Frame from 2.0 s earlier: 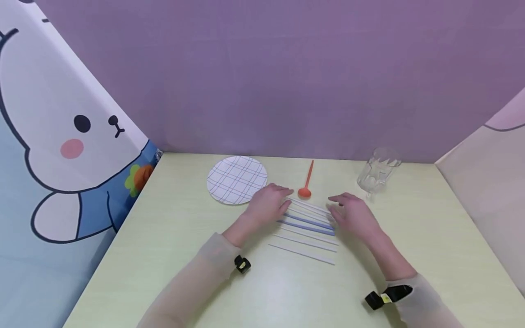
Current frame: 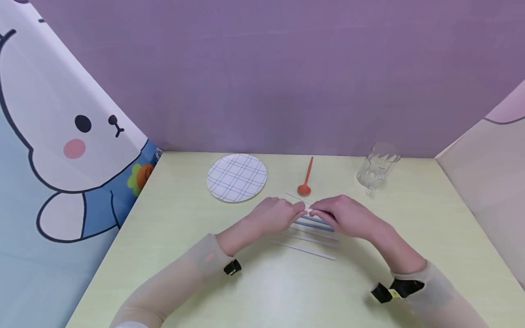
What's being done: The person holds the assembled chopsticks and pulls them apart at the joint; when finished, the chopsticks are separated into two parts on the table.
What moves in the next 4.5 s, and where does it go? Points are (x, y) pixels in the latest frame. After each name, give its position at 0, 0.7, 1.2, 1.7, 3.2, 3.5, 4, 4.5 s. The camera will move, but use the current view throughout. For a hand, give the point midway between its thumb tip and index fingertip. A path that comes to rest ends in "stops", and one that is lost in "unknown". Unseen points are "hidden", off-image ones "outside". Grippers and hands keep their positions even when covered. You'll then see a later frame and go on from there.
white chopstick tip half: (302, 210) (296, 209) (294, 212) (297, 212) (252, 201) (257, 205) (254, 212) (250, 216)
white chopstick handle half: (312, 211) (307, 210) (304, 212) (308, 212) (369, 187) (365, 196) (366, 208) (365, 215)
left hand: (298, 215) (289, 214) (285, 218) (290, 218) (249, 206) (252, 209) (254, 212) (250, 216)
right hand: (311, 217) (314, 216) (311, 220) (315, 220) (367, 196) (364, 200) (362, 210) (363, 217)

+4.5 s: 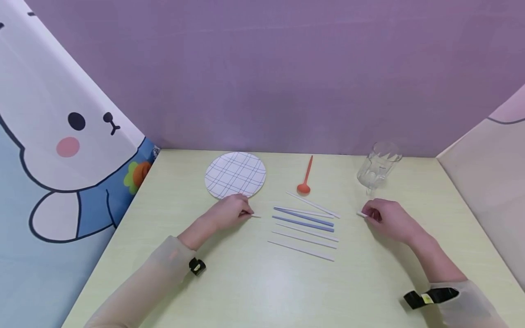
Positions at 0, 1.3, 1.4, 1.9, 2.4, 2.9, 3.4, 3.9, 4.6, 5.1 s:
white chopstick handle half: (326, 211) (325, 209) (323, 209) (317, 202) (310, 196) (308, 199) (308, 202) (309, 203) stops
left hand: (249, 216) (288, 199) (284, 198) (290, 200) (295, 198) (291, 203) (293, 207) stops
right hand: (364, 217) (324, 206) (321, 209) (320, 203) (306, 200) (309, 205) (315, 209) (315, 210) stops

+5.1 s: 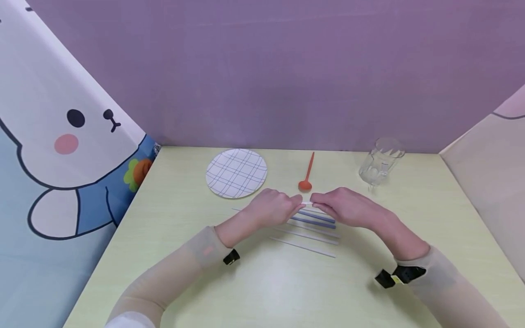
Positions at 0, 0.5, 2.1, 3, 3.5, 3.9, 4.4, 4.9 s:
white chopstick tip half: (302, 202) (303, 204) (252, 193) (251, 220) (252, 215) stops
white chopstick handle half: (311, 203) (312, 204) (369, 183) (367, 215) (366, 223) hidden hidden hidden
left hand: (294, 208) (295, 209) (248, 199) (250, 220) (251, 215) (252, 211) (280, 200) (292, 206)
right hand: (317, 210) (319, 211) (366, 189) (366, 216) (365, 225) (359, 220) (330, 209) (315, 212)

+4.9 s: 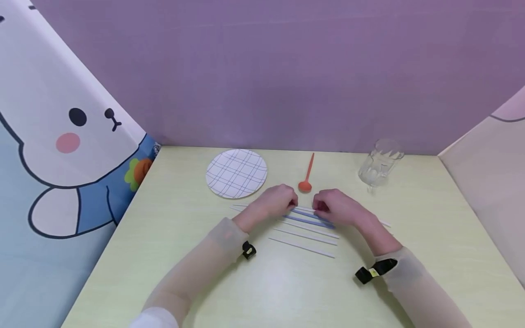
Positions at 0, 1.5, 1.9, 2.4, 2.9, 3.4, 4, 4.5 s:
white chopstick tip half: (299, 208) (303, 196) (272, 199) (259, 193) (251, 220) (250, 222) (253, 222) hidden
white chopstick handle half: (313, 210) (311, 197) (352, 189) (360, 198) (364, 221) (365, 232) hidden hidden
left hand: (292, 206) (296, 200) (266, 202) (255, 200) (249, 222) (247, 223) (252, 217) (281, 207)
right hand: (315, 213) (314, 204) (351, 197) (358, 202) (362, 224) (365, 234) (362, 229) (332, 213)

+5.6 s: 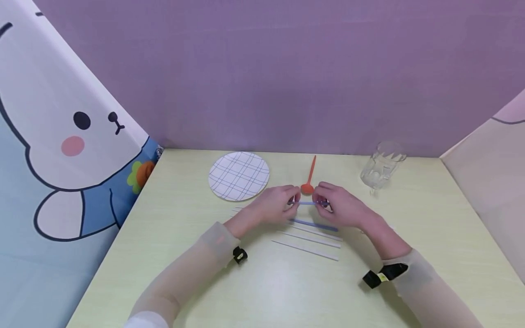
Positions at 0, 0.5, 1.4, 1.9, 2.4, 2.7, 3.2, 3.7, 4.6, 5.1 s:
blue chopstick tip half: (297, 203) (301, 197) (303, 200) (305, 200) (307, 203) (306, 204) (293, 199) (274, 211) (259, 229) (251, 220)
blue chopstick handle half: (319, 203) (318, 197) (318, 201) (315, 202) (315, 205) (315, 204) (337, 197) (361, 209) (367, 236) (375, 238)
left hand: (297, 204) (300, 200) (300, 203) (300, 203) (297, 207) (297, 207) (285, 203) (265, 210) (252, 232) (253, 221)
right hand: (314, 205) (310, 200) (310, 205) (308, 205) (310, 208) (310, 207) (330, 199) (353, 211) (365, 239) (370, 235)

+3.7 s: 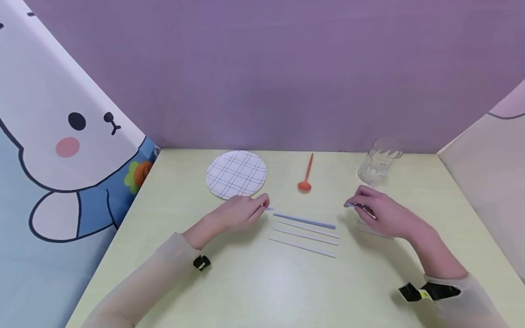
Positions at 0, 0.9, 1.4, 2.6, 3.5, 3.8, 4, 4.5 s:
blue chopstick tip half: (267, 209) (252, 226) (243, 218) stops
blue chopstick handle half: (357, 206) (363, 233) (369, 234) stops
blue chopstick tip half: (289, 218) (289, 218) (289, 218) (297, 219) (296, 205) (295, 206) (295, 206) (270, 206)
blue chopstick handle half: (321, 224) (321, 224) (321, 224) (314, 221) (318, 206) (318, 206) (319, 207) (350, 207)
left hand: (263, 208) (250, 230) (250, 220) (291, 219) (298, 208) (298, 207) (296, 208) (270, 208)
right hand: (350, 209) (362, 236) (367, 232) (314, 224) (313, 209) (314, 209) (315, 210) (345, 210)

